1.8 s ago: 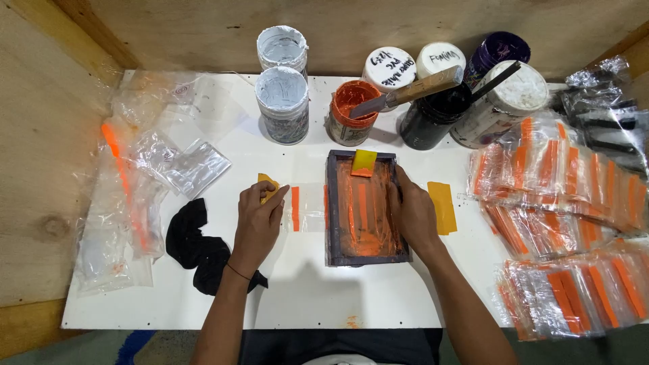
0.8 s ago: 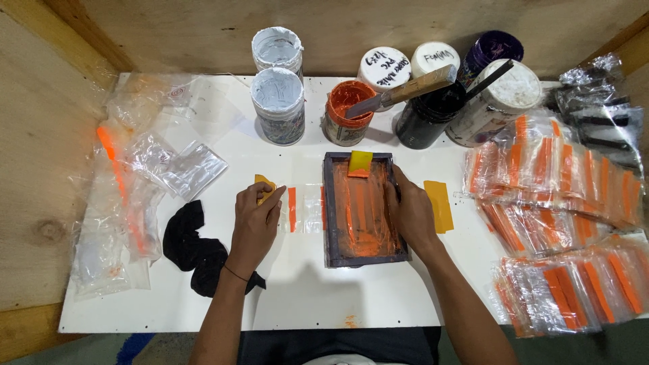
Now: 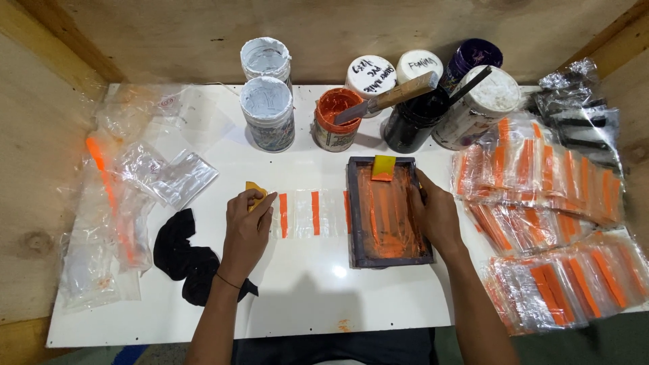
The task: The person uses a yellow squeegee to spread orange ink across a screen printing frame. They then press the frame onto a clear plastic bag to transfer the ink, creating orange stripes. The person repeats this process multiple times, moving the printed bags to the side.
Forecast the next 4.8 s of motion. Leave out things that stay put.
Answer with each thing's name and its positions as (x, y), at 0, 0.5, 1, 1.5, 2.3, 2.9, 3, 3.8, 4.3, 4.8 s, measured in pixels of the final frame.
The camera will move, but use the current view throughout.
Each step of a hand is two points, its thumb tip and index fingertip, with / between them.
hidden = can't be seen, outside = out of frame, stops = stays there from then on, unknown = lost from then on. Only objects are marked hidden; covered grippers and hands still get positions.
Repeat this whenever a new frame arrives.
yellow squeegee: (383, 167) (383, 167) (383, 167) (383, 167) (383, 167) (383, 170) (383, 170) (385, 187) (383, 196) (387, 223)
left hand: (269, 210)/(274, 194) (270, 211)/(275, 194) (269, 210)/(275, 194) (269, 210)/(275, 193) (269, 210)/(276, 195) (267, 208)/(271, 192) (265, 207)/(271, 192) (401, 270)/(407, 265) (396, 272)/(409, 262) (399, 267)/(406, 264)
right hand: (413, 187)/(414, 168) (413, 187)/(416, 170) (412, 188)/(416, 170) (412, 189)/(417, 171) (412, 187)/(421, 172) (390, 169)/(388, 153) (389, 170)/(383, 155) (393, 191)/(384, 184) (396, 205)/(384, 194) (399, 247)/(387, 223)

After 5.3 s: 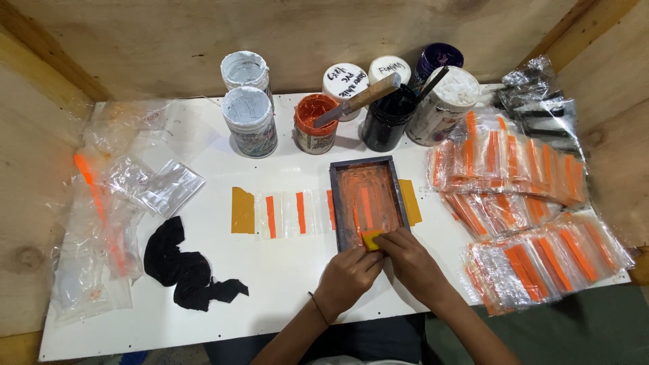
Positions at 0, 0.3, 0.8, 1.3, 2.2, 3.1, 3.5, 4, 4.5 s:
yellow squeegee: (372, 239) (373, 218) (362, 170) (364, 164) stops
left hand: (380, 259)/(383, 254) (374, 259)/(380, 260) (375, 260)/(381, 257) (374, 257)/(380, 258) (252, 211)/(257, 199) stops
right hand: (384, 250)/(372, 240) (377, 231)/(367, 223) (368, 178)/(363, 158) (390, 175)/(393, 158) (388, 181)/(392, 165) stops

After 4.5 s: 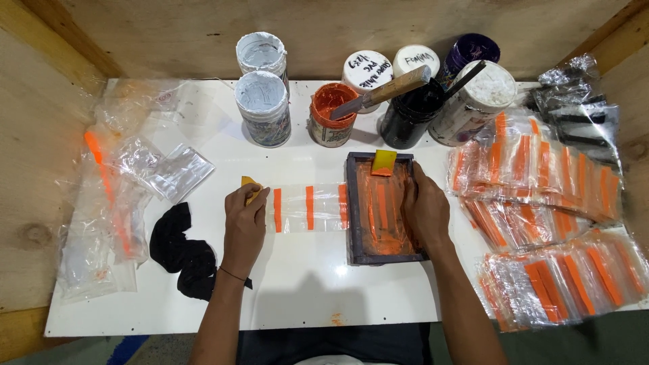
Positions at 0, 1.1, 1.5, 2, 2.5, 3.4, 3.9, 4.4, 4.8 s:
dark screen printing frame: (385, 208) (386, 208) (386, 207) (388, 207) (388, 207) (351, 269) (341, 283) stops
right hand: (411, 181)/(414, 165) (410, 180)/(414, 164) (410, 179)/(414, 163) (411, 180)/(415, 163) (410, 179)/(414, 163) (339, 222)/(314, 210) (311, 250)/(294, 242) (394, 184)/(389, 172) (398, 189)/(396, 180)

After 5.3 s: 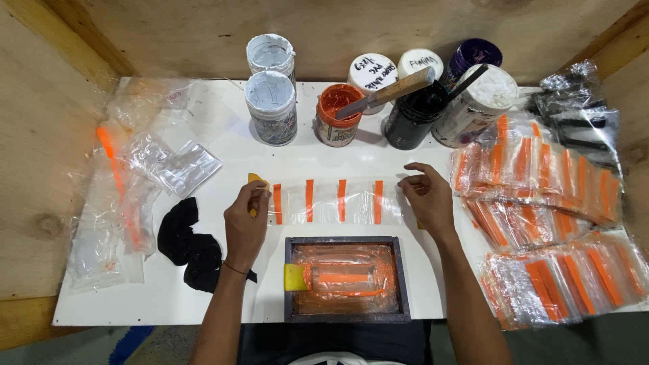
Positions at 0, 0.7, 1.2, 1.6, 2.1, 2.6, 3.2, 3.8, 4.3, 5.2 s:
clear plastic bag strip with orange stripes: (336, 201) (346, 190) (400, 204) (543, 258) outside (638, 290) (638, 287) outside (648, 292) (631, 285)
left hand: (265, 194)/(264, 185) (271, 194)/(274, 182) (310, 205)/(317, 196) (419, 244)/(424, 227) (551, 301)/(553, 281) (565, 304)/(559, 275) (565, 306)/(559, 276) (564, 306)/(557, 275) (553, 302)/(548, 274) (504, 276)/(511, 259)
right hand: (404, 185)/(405, 167) (424, 171)/(423, 163) (480, 188)/(479, 183) (615, 250)/(616, 244) outside outside outside outside outside/(646, 297) (571, 279)/(566, 273)

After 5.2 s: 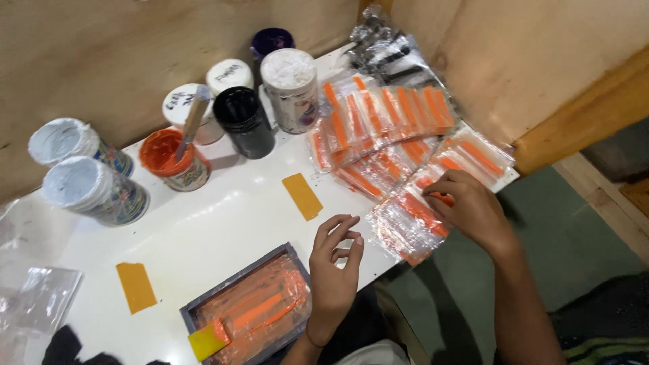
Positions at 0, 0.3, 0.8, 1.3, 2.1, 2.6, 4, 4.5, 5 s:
clear plastic bag strip with orange stripes: (444, 189) (385, 195) stops
blank clear plastic bag strip: hidden hidden hidden hidden hidden (42, 290) (81, 269) (100, 268) (172, 240)
clear plastic packet with label: (25, 302) (25, 302) (25, 302) outside outside outside outside (6, 328) (31, 344)
left hand: (358, 237)/(360, 217) (280, 257)/(289, 246) (170, 263)/(169, 251) (38, 281)/(34, 267) (62, 292)/(61, 283) (56, 300)/(44, 303) (53, 294)/(47, 294) (62, 285)/(70, 279) (56, 287)/(61, 283)
right hand: (427, 200)/(423, 196) (412, 199)/(415, 195) (187, 264)/(182, 257) (66, 255)/(48, 241) (58, 283)/(48, 272) (67, 274)/(58, 279) (109, 264)/(95, 267) (140, 256)/(126, 261) (224, 232)/(206, 236)

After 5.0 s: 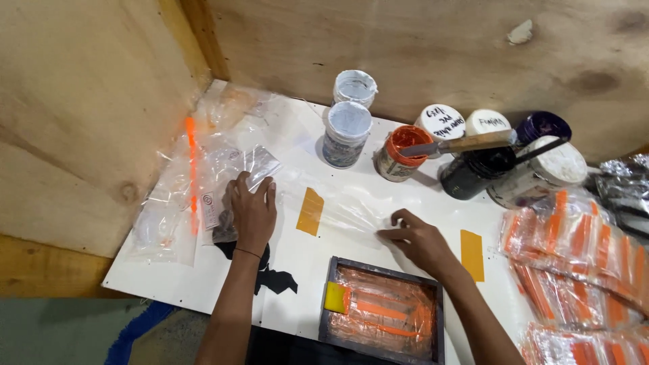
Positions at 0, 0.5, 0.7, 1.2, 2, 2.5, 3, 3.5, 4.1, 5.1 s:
dark screen printing frame: (382, 310) (382, 310) (382, 310) (382, 310) (382, 310) (383, 311) (379, 310) (345, 229) (339, 223) (338, 223)
blank clear plastic bag strip: (340, 210) (384, 222) (384, 221) (393, 232) (393, 232) (392, 229) (388, 229) (387, 236) stops
left hand: (271, 184)/(269, 182) (310, 197)/(312, 193) (316, 196)/(321, 190) (331, 221)/(335, 206) (327, 222)/(332, 204) (318, 202)/(320, 189) (317, 200)/(319, 190) (304, 183)/(307, 183) (316, 191)/(316, 181) (316, 194)/(315, 180)
right hand: (393, 243)/(379, 235) (458, 238)/(450, 224) (431, 249)/(434, 229) (453, 261)/(455, 237) (458, 262)/(461, 239) (390, 270)/(386, 254) (375, 266)/(373, 266) (370, 214)/(378, 214) (363, 214)/(373, 216) (362, 184)/(363, 173)

